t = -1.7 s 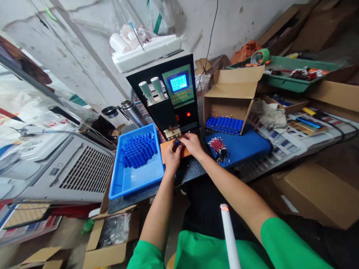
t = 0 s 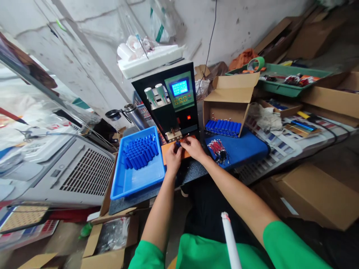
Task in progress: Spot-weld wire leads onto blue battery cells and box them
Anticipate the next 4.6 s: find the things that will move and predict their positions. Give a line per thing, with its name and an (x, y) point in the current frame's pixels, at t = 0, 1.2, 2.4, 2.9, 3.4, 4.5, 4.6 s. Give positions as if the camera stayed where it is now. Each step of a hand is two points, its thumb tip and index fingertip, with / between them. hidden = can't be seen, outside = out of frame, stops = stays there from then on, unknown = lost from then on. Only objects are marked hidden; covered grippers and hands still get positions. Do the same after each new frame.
left hand: (182, 146)/(181, 143) (182, 154)/(183, 157) (182, 149)/(181, 144) (183, 145)/(183, 144) stops
right hand: (181, 142)/(183, 145) (184, 142)/(187, 147) (187, 139)/(191, 144) (187, 139)/(188, 144) (182, 139)/(182, 143) stops

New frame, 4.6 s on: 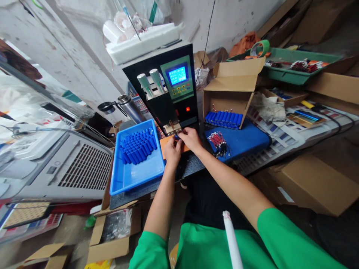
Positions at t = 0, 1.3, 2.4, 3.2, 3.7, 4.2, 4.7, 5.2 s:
blue battery cell: (176, 138) (189, 134) (212, 111) hidden hidden hidden hidden hidden
red and black wire lead: hidden hidden hidden hidden hidden (226, 117) (197, 142) (183, 154)
left hand: (180, 139)/(180, 139) (191, 135)/(187, 132) (211, 107)/(211, 114) (187, 170)/(188, 165) (190, 188)/(191, 183) (189, 184)/(188, 178) (196, 156)/(192, 151) (182, 159)/(183, 161)
right hand: (179, 133)/(181, 136) (235, 125)/(234, 130) (235, 126)/(233, 132) (220, 127)/(218, 128) (218, 129)/(217, 128) (225, 108)/(225, 113) (195, 130)/(197, 136) (182, 150)/(184, 152)

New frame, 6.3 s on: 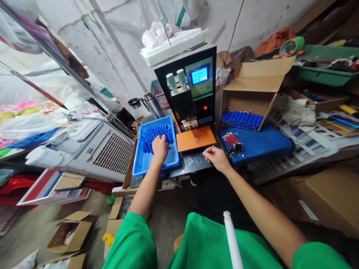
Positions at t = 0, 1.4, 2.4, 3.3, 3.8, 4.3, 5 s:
red and black wire lead: (209, 150) (198, 129) (195, 128) (197, 132) (200, 133) (197, 139) (204, 131)
left hand: (166, 143)/(166, 140) (196, 133)/(196, 131) (195, 132)/(195, 130) (196, 133)/(196, 133) (191, 143)/(191, 141) (194, 140)/(196, 142) (198, 141)/(198, 131)
right hand: (202, 152)/(205, 154) (199, 127)/(199, 129) (193, 127)/(194, 129) (198, 132)/(200, 135) (200, 131)/(203, 135) (197, 138)/(198, 139) (204, 129)/(205, 132)

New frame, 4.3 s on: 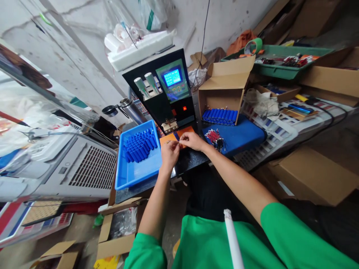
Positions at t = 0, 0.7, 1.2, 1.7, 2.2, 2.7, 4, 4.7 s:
red and black wire lead: (180, 142) (185, 134) (183, 134) (179, 132) (178, 132) (177, 133) (177, 132) (180, 136)
left hand: (178, 144)/(180, 145) (182, 144)/(180, 134) (179, 135)/(179, 136) stops
right hand: (179, 141)/(181, 142) (185, 132)/(187, 134) (183, 131)/(186, 135) (179, 130)/(182, 134) (176, 130)/(177, 133) (177, 131)/(177, 133) (176, 130)/(177, 134) (180, 135)/(181, 136)

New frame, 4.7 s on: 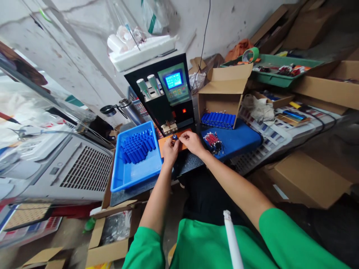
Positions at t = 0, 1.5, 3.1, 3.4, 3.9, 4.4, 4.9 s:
blue battery cell: (174, 138) (203, 112) hidden hidden hidden hidden hidden
red and black wire lead: hidden hidden (218, 109) (193, 135) (177, 149) (177, 145) (178, 144)
left hand: (178, 139)/(178, 139) (182, 140)/(182, 139) (182, 139)/(181, 137) (190, 145)/(189, 143) (175, 153)/(176, 156) (149, 152)/(147, 145) (149, 150)/(149, 147)
right hand: (179, 137)/(180, 138) (202, 114)/(200, 115) (215, 103)/(216, 110) (193, 124)/(195, 130) (175, 152)/(178, 153) (176, 144)/(177, 146) (176, 144)/(177, 145)

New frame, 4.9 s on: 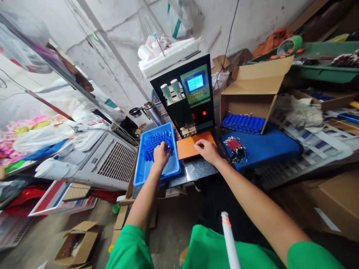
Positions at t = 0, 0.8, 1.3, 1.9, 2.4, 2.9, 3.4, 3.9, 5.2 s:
blue battery cell: (167, 148) (190, 138) (192, 138) (190, 139) (190, 139) (190, 139) (190, 139) (192, 139) (194, 137)
red and black wire lead: (196, 145) (201, 137) (199, 136) (194, 135) (194, 135) (194, 135) (194, 135) (197, 136) (197, 140)
left hand: (168, 149)/(168, 146) (195, 139)/(194, 137) (196, 140)/(195, 137) (195, 139)/(195, 136) (195, 140)/(194, 134) (195, 139)/(194, 135) (195, 139)/(194, 135) (196, 138)/(195, 136) (196, 147)/(197, 141)
right hand: (195, 145)/(195, 147) (201, 135)/(201, 138) (199, 134)/(199, 137) (193, 134)/(193, 136) (192, 133)/(192, 136) (192, 133)/(192, 136) (193, 135)/(193, 136) (197, 137)/(199, 141) (199, 138)/(202, 140)

